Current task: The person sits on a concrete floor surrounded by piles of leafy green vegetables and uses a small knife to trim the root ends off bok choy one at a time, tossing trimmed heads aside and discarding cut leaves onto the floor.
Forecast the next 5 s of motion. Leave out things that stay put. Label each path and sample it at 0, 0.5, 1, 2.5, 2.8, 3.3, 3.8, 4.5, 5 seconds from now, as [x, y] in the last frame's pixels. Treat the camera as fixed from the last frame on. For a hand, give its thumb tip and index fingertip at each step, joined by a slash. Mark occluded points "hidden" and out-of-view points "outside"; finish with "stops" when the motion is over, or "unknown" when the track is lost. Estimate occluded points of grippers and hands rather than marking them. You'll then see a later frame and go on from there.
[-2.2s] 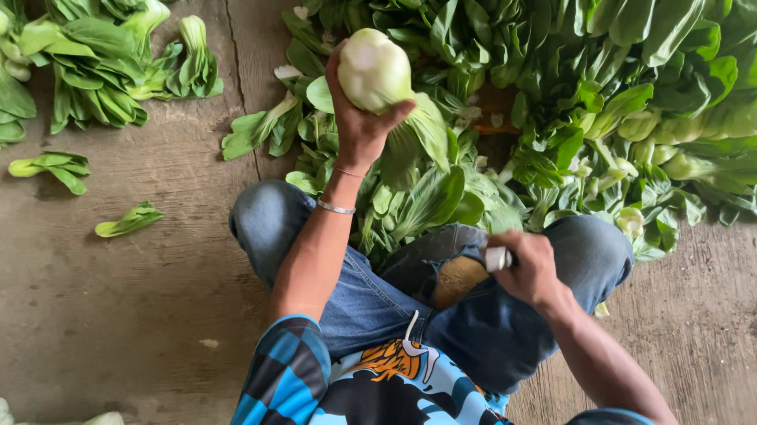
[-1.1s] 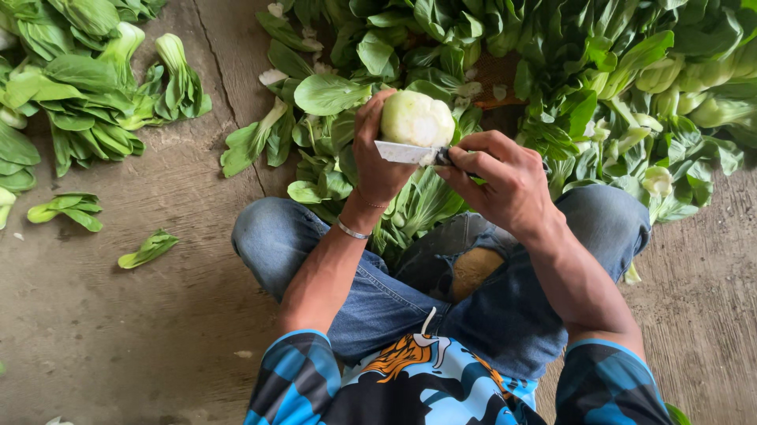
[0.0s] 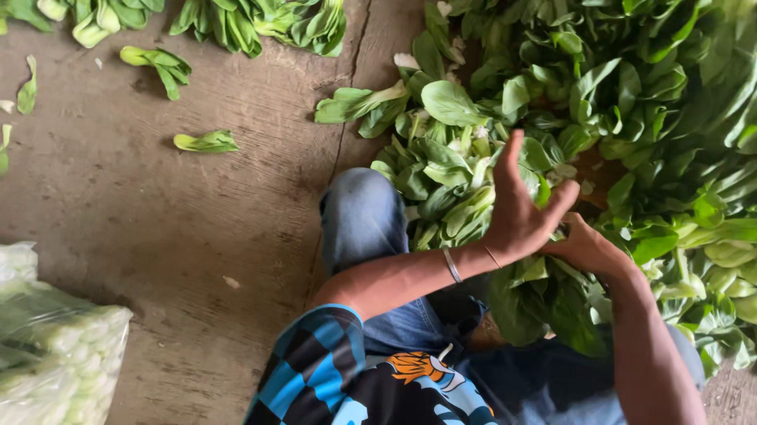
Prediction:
small black-handled knife: [525, 112] [436, 45] [597, 221] [572, 220] [596, 233] [655, 272] [656, 274] [601, 266] [660, 271]
large bok choy with pale base: [544, 289] outside hidden hidden hidden hidden hidden hidden hidden
small bok choy head: hidden hidden hidden [579, 132] [552, 136] [588, 239] [589, 267] [575, 234] [585, 245]
left hand: [569, 192]/[513, 145] [575, 268]/[547, 229] [554, 194]/[529, 140] [564, 133]/[579, 138] [566, 150]/[558, 119] [586, 266]/[597, 222] [587, 294]/[602, 253] [565, 255]/[572, 219] [583, 271]/[596, 229]
right hand: [533, 239]/[551, 212] [407, 25]/[426, 6] [592, 230]/[599, 228] [554, 223]/[574, 211] [597, 254]/[622, 242] [598, 282]/[659, 256] [636, 251]/[640, 258] [600, 281]/[630, 284] [654, 283]/[671, 287]

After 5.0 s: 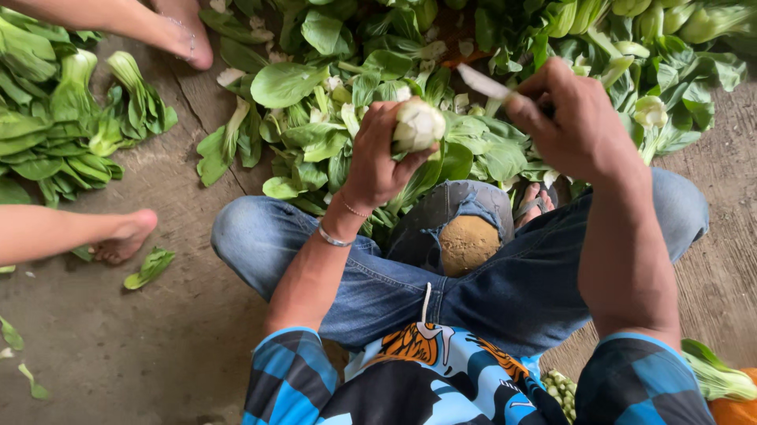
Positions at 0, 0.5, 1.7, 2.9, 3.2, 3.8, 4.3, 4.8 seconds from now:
small black-handled knife: [503, 93] [447, 150] [506, 90] [198, 105] [383, 96] [489, 126] [480, 155] [480, 153]
small bok choy head: [418, 126] [432, 130] [401, 119] hidden hidden hidden hidden hidden
left hand: [436, 149]/[412, 106] [436, 148]/[421, 114] [387, 123]/[423, 113] [478, 207]/[472, 174] [468, 212]/[456, 183] [439, 211]/[429, 186] [432, 190]/[421, 156] [408, 177]/[392, 142]
right hand: [503, 109]/[525, 99] [452, 161]/[481, 143] [475, 122]/[483, 89] [167, 153]/[143, 65] [374, 110]/[383, 103] [486, 138]/[493, 135] [475, 158]/[481, 152] [478, 161]/[483, 156]

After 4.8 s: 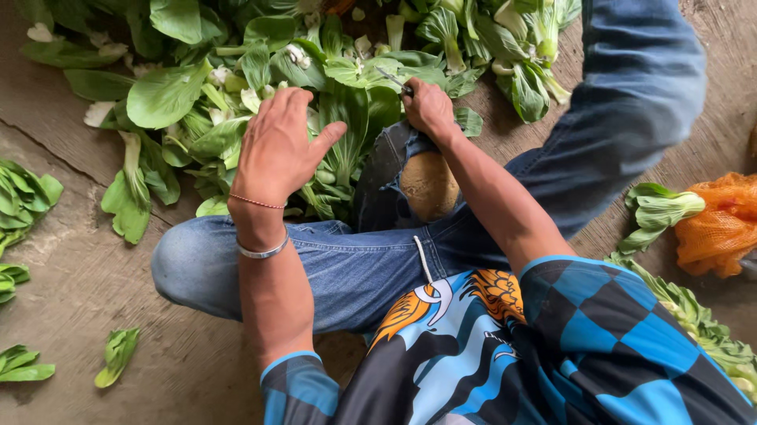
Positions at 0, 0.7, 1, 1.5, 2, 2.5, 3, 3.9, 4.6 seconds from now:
small black-handled knife: [401, 86] [401, 95] [403, 92] [401, 92] [428, 9] outside outside [386, 6] outside
green bok choy head: hidden hidden hidden hidden outside outside outside [347, 41] [360, 53]
left hand: [339, 128]/[307, 99] [350, 113]/[319, 83] [351, 113]/[323, 85] [361, 112]/[333, 87] [325, 107]/[293, 86] [319, 115]/[290, 95] [338, 95]/[307, 57] [380, 71]/[330, 19] [366, 90]/[356, 33]
right hand: [403, 94]/[405, 88] [400, 98]/[403, 94] [399, 95]/[404, 94] [399, 95]/[405, 94] outside outside outside [374, 58]/outside outside

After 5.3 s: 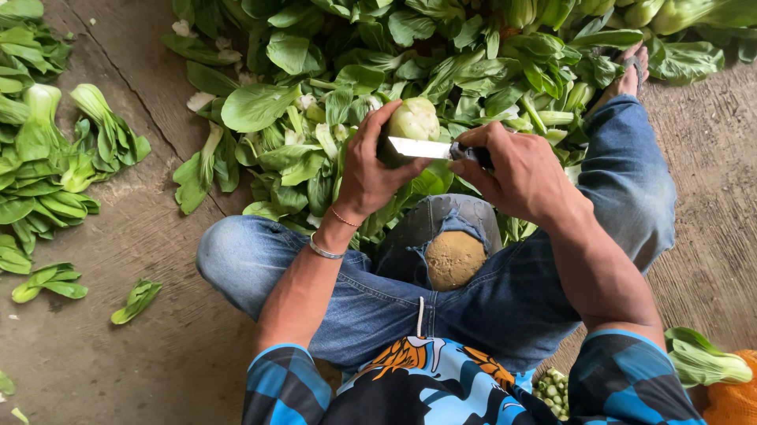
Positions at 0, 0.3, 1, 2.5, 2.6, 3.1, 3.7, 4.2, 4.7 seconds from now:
small black-handled knife: [442, 150] [437, 161] [442, 159] [521, 73] [499, 99] [408, 137] [506, 99] [554, 65] [497, 81]
green bok choy head: [413, 126] [414, 135] [419, 153] [467, 139] [472, 147] [369, 125] [455, 146] [272, 75] hidden
left hand: [430, 157]/[397, 100] [439, 167]/[404, 108] [439, 180]/[413, 125] [469, 185]/[440, 119] [478, 192]/[459, 138] [373, 118]/[398, 119] [433, 123]/[450, 131] [256, 79]/[271, 63] [160, 105]/[189, 77]
right hand: [455, 166]/[472, 141] [450, 177]/[463, 150] [451, 177]/[463, 151] [479, 118]/[485, 95] [474, 113]/[478, 91] [405, 163]/[408, 140] [482, 110]/[473, 92] [529, 49]/[525, 41] [480, 91]/[474, 80]

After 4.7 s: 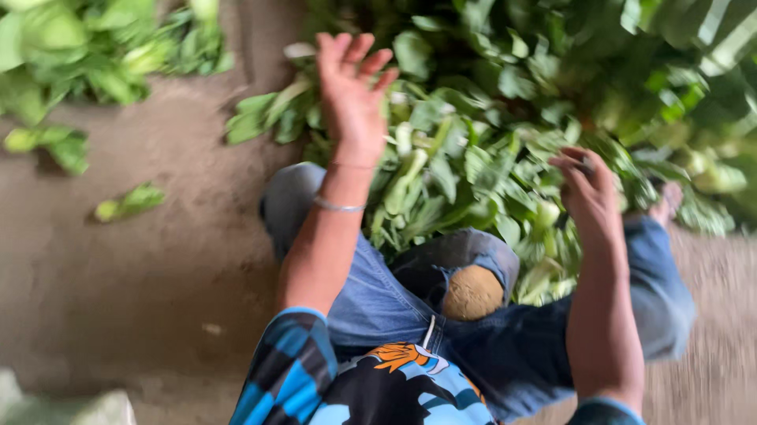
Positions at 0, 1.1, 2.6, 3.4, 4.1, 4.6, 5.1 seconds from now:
small black-handled knife: [582, 165] [552, 54] [570, 114] [566, 135] [550, 147] [551, 151] [554, 159]
green bok choy head: hidden hidden hidden [610, 111] [609, 95] [632, 105] [500, 187]
left hand: [320, 44]/[346, 33] [370, 61]/[371, 57] [409, 85]/[401, 75] [452, 131]/[443, 106] [465, 132]/[459, 101] [482, 148]/[485, 108] [510, 204]/[516, 146]
right hand: [565, 166]/[561, 155] [536, 70]/[590, 27] [558, 113]/[568, 117] [629, 112]/[611, 102] [627, 110]/[601, 118] [638, 129]/[641, 138] [519, 167]/[531, 131]

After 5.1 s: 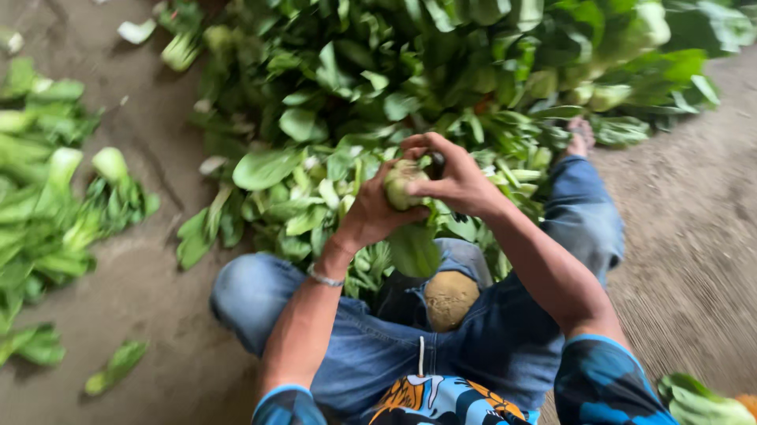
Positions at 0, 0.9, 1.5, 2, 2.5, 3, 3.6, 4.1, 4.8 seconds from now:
small black-handled knife: [434, 159] [430, 204] [424, 212] [430, 213] [432, 214] [471, 181] [473, 195] [466, 188] [472, 192]
green bok choy head: [408, 201] [401, 184] [404, 199] [400, 203] [416, 216] [410, 205] [426, 204] [415, 209] [406, 196]
left hand: [424, 210]/[405, 161] [427, 219]/[393, 160] [420, 226]/[395, 175] [421, 231]/[396, 181] [421, 251]/[405, 190] [426, 237]/[410, 170] [421, 217]/[425, 174] [414, 215]/[425, 182] [416, 221]/[411, 180]
right hand: [409, 180]/[406, 146] [442, 217]/[446, 194] [440, 224]/[439, 205] [446, 224]/[445, 204] [451, 218]/[452, 200] [481, 181]/[465, 177] [441, 226]/[444, 191] [439, 220]/[441, 176] [457, 213]/[458, 177]

